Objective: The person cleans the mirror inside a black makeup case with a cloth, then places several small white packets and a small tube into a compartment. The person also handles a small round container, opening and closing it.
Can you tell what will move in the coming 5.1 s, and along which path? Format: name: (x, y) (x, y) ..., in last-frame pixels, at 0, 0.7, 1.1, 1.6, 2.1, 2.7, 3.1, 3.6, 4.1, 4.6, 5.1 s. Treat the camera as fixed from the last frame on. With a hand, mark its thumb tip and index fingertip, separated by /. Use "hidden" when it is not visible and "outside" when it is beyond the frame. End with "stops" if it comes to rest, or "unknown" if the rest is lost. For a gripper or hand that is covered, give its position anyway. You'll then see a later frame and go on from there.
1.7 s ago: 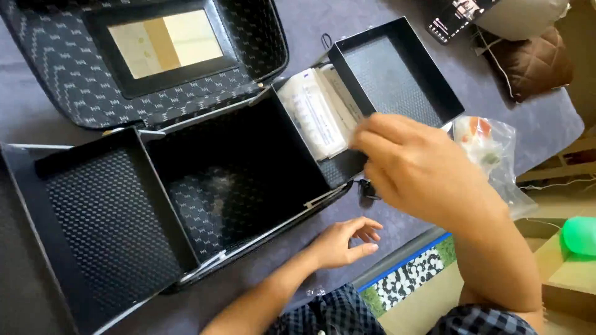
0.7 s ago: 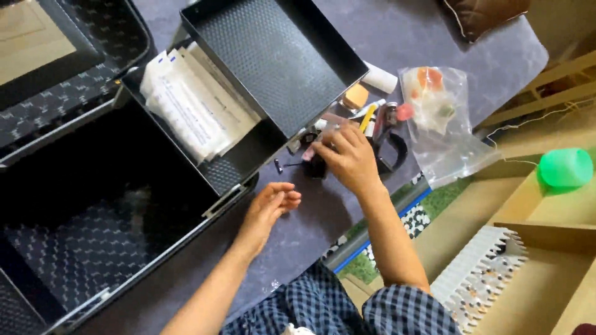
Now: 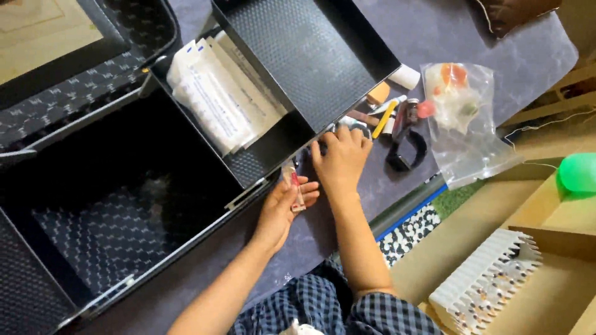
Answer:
stack of small pink-and-white bandage packets: (293, 187) (292, 191) (290, 189) (290, 193) (288, 196) (287, 194) (279, 187) (278, 191) (287, 197) (292, 196) (293, 195)
left hand: (295, 186)/(306, 179) (286, 180)/(300, 172) (292, 182)/(301, 178) (283, 178)/(298, 175) (281, 175)/(297, 177) (279, 175)/(293, 170) (281, 174)/(294, 173) (279, 178)/(291, 176) (292, 187)/(304, 185) (293, 182)/(309, 181) (289, 180)/(300, 180)
right hand: (314, 143)/(322, 144) (299, 205)/(303, 209) (312, 155)/(319, 158) (314, 166)/(321, 168) (312, 178)/(315, 182) (306, 182)/(308, 185) (299, 145)/(306, 131) (315, 138)/(326, 108) (366, 160)/(370, 155) (370, 178)/(369, 179) (306, 216)/(310, 198)

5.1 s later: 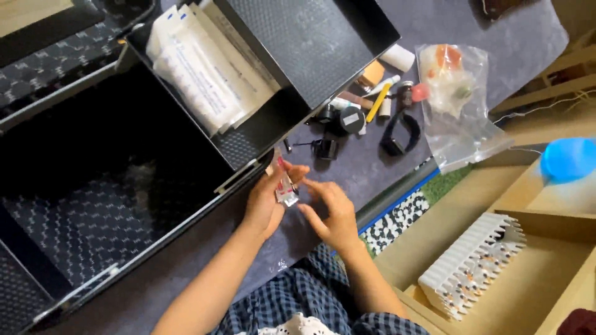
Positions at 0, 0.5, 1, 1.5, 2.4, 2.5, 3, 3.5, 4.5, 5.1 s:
stack of small pink-and-white bandage packets: (284, 181) (290, 177) (291, 193) (280, 198) (283, 195) (283, 195) (284, 195) (283, 196) (308, 220) (289, 192)
left hand: (280, 165)/(291, 165) (292, 172)/(301, 172) (283, 202)/(286, 186) (265, 205)/(269, 176) (263, 204)/(262, 184) (263, 202)/(262, 188) (263, 200)/(268, 190) (266, 205)/(268, 190) (276, 229)/(283, 219) (276, 237)/(280, 198)
right hand: (298, 202)/(302, 184) (328, 170)/(331, 162) (299, 202)/(296, 178) (295, 197)/(293, 183) (303, 193)/(299, 190) (303, 192)/(300, 190) (302, 194)/(299, 192) (302, 192)/(300, 191) (332, 221)/(331, 207) (314, 181)/(326, 197)

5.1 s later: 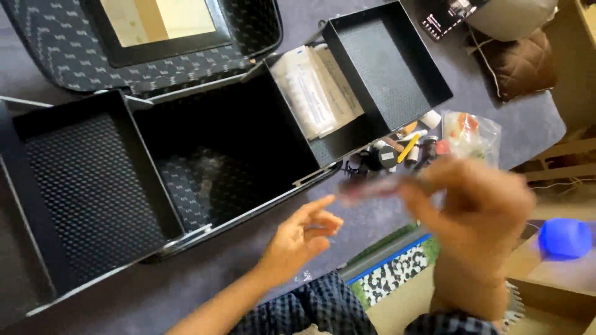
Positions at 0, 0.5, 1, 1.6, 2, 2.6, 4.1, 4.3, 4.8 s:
stack of small pink-and-white bandage packets: (371, 189) (336, 134) (339, 148) stops
small round black jar of white cream: (384, 158) hidden hidden hidden hidden hidden (317, 254) (308, 246) (293, 234)
round black jar lid with white label: (387, 156) hidden hidden hidden hidden hidden (325, 258) (315, 251) (298, 232)
left hand: (327, 238)/(331, 207) (326, 237)/(334, 221) (329, 242)/(336, 222) (326, 242)/(335, 225) (327, 243)/(335, 227) (326, 248)/(334, 229) (304, 227)/(316, 232) (285, 228)/(296, 227) (282, 213)/(300, 227)
right hand: (393, 183)/(404, 194) (373, 141)/(365, 154) (371, 143)/(357, 145) (329, 123)/(309, 106) (327, 128)/(309, 112) (319, 136)/(315, 109) (322, 265)/(321, 231) (321, 254)/(313, 225) (315, 167)/(318, 164)

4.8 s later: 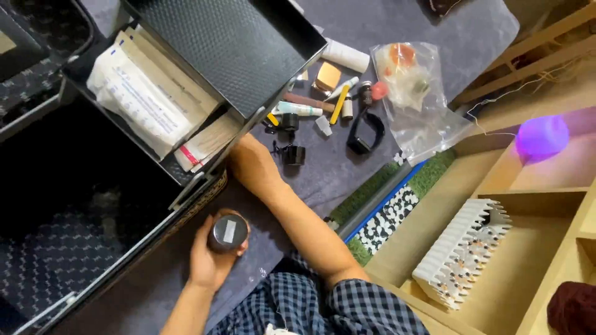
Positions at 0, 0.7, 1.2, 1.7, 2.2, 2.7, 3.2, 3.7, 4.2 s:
small round black jar of white cream: (225, 235) (238, 224) (232, 235) (228, 257) (220, 276) (227, 255) (228, 260) (229, 261) (205, 273)
round black jar lid with white label: (229, 232) (243, 220) (237, 234) (233, 260) (215, 281) (212, 259) (215, 264) (259, 213) hidden
small white round pad: hidden (260, 186) (252, 243) (256, 182) stops
left hand: (210, 216)/(238, 223) (216, 210)/(240, 210) (218, 219)/(238, 219) (208, 230)/(236, 236) (227, 239)/(223, 262) (225, 227)/(230, 242) (229, 228)/(239, 248) (220, 232)/(249, 244) (198, 241)/(221, 257)
right hand: (238, 153)/(240, 149) (263, 193)/(260, 187) (267, 236)/(253, 234) (221, 295)/(235, 231) (200, 303)/(225, 260) (204, 294)/(206, 235) (238, 267)/(217, 260) (258, 236)/(269, 195) (325, 319)/outside

